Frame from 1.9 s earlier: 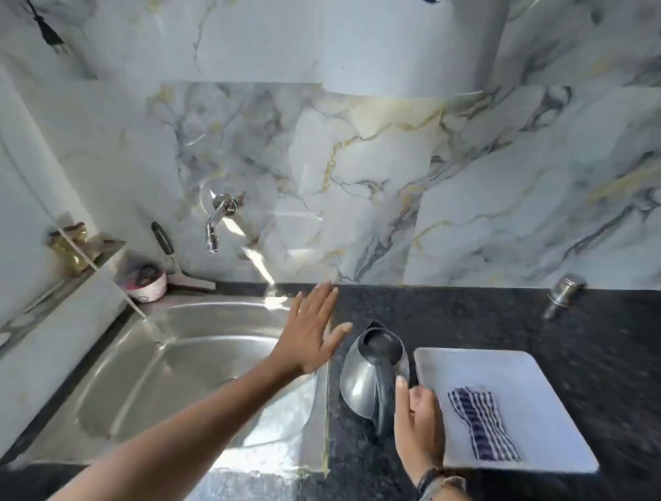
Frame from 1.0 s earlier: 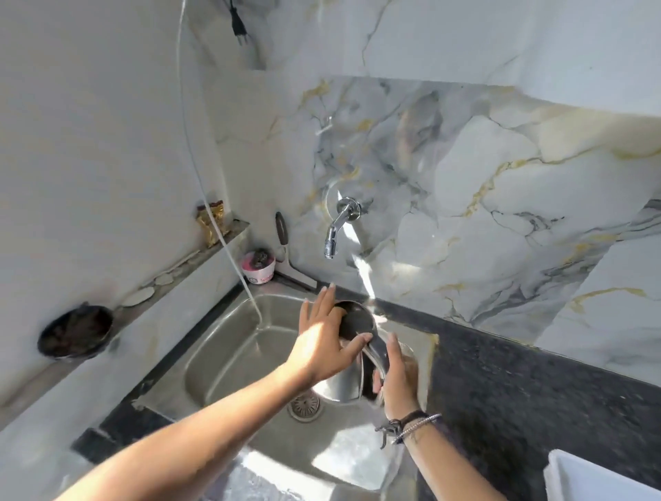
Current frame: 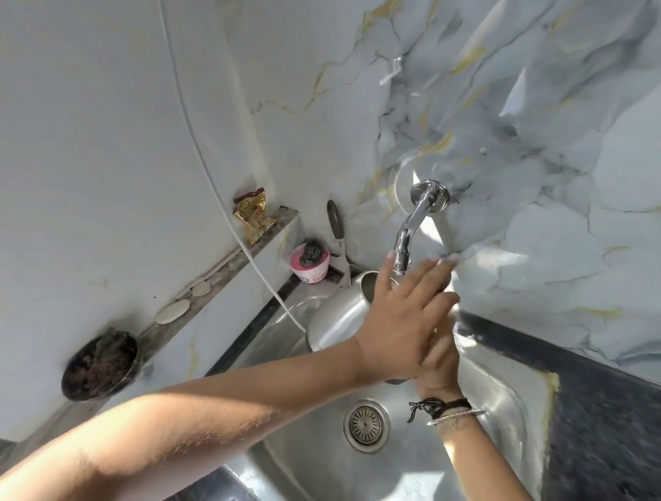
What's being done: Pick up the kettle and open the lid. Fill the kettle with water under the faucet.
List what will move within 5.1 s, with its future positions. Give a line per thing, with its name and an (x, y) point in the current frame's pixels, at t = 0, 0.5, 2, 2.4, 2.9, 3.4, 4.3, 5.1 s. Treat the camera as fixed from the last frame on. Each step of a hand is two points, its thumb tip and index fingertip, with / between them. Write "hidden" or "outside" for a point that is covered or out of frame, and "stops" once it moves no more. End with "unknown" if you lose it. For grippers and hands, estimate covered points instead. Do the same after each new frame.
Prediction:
stainless steel kettle with black lid and handle: (349, 322) (387, 325) (386, 323) (388, 325) (390, 328) (389, 328) (388, 329) (419, 350)
left hand: (443, 326)/(447, 299) (416, 259)/(399, 270) (369, 223)/(355, 168) (375, 235)/(360, 183) (376, 249)/(364, 201) (374, 251)/(363, 213) (403, 265)/(406, 255) (459, 285)/(443, 239)
right hand: (439, 311)/(402, 304) (463, 306)/(424, 329) (470, 301)/(440, 346) (469, 302)/(440, 345) (471, 304)/(442, 348) (471, 304)/(443, 343) (470, 306)/(442, 331) (510, 331)/(466, 344)

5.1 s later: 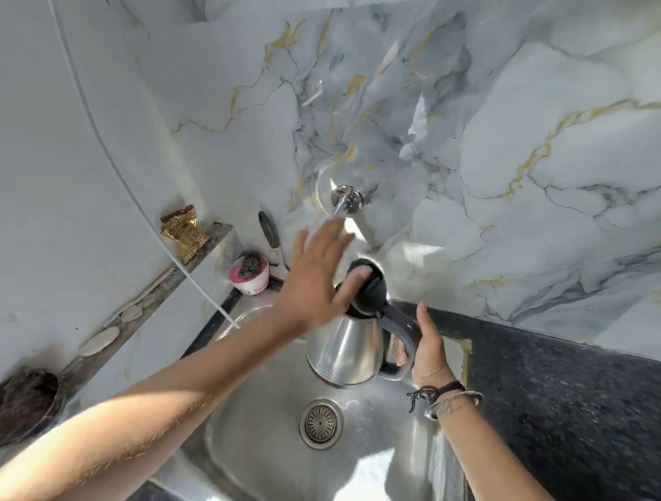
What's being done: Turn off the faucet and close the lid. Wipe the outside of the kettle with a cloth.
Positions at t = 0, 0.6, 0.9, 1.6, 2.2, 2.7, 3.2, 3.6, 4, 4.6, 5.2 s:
stainless steel kettle with black lid and handle: (349, 333) (523, 460) outside outside outside outside outside outside outside outside outside
left hand: (365, 266)/(352, 231) (584, 452)/(559, 355) outside/(575, 428) outside/(570, 487) outside outside outside outside outside outside outside
right hand: (418, 302)/(387, 321) outside/(593, 479) outside outside outside outside outside outside outside outside outside

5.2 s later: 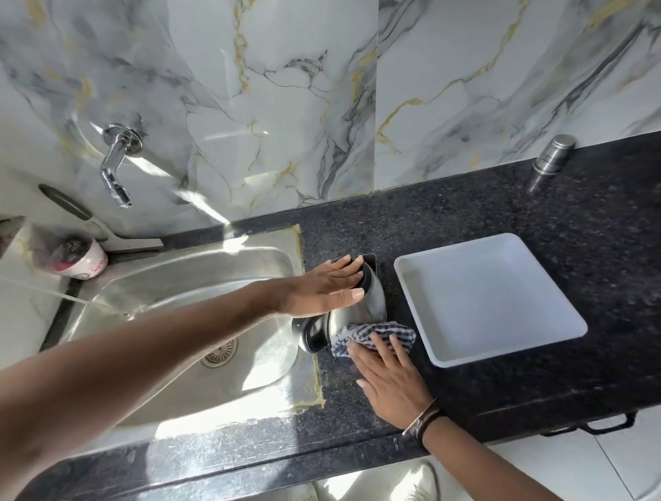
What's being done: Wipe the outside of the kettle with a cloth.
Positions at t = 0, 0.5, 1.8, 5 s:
stainless steel kettle with black lid and handle: (351, 308) (348, 309) (349, 305) (337, 298)
blue and white checked cloth: (373, 338) (386, 318) (415, 328) (335, 332)
left hand: (359, 296)/(362, 270) (363, 292)/(366, 268) (306, 305)/(329, 317) (343, 271)/(355, 255)
right hand: (362, 385)/(354, 347) (388, 295)/(387, 284) (421, 313)/(407, 303) (342, 367)/(322, 335)

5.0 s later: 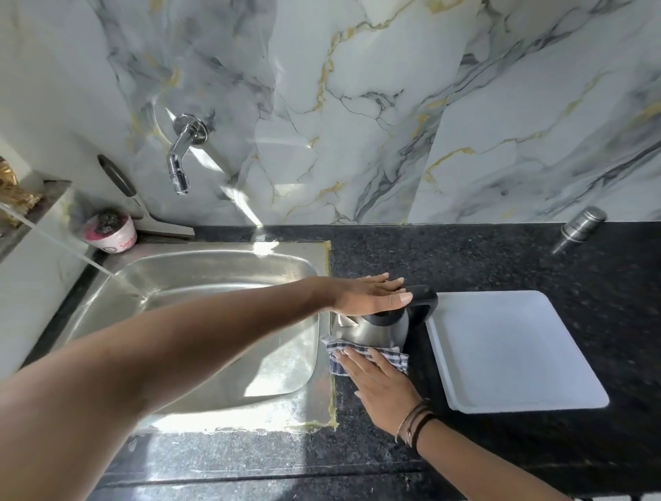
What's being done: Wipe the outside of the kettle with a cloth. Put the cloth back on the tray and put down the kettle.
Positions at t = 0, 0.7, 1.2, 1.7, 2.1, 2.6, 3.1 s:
stainless steel kettle with black lid and handle: (374, 323) (377, 321) (374, 323) (376, 332) (376, 332) (379, 326) (391, 330)
blue and white checked cloth: (368, 357) (383, 342) (372, 342) (451, 347) (517, 327) (512, 361) (512, 361)
left hand: (406, 301)/(402, 286) (408, 288)/(406, 279) (397, 295)/(399, 281) (413, 297)/(401, 280) (405, 295)/(407, 288) (385, 343)/(339, 329) (361, 286)/(365, 287)
right hand: (361, 393)/(346, 357) (369, 380)/(376, 335) (371, 374)/(378, 332) (449, 341)/(451, 334) (510, 351)/(526, 336) (421, 313)/(408, 288) (394, 345)/(419, 359)

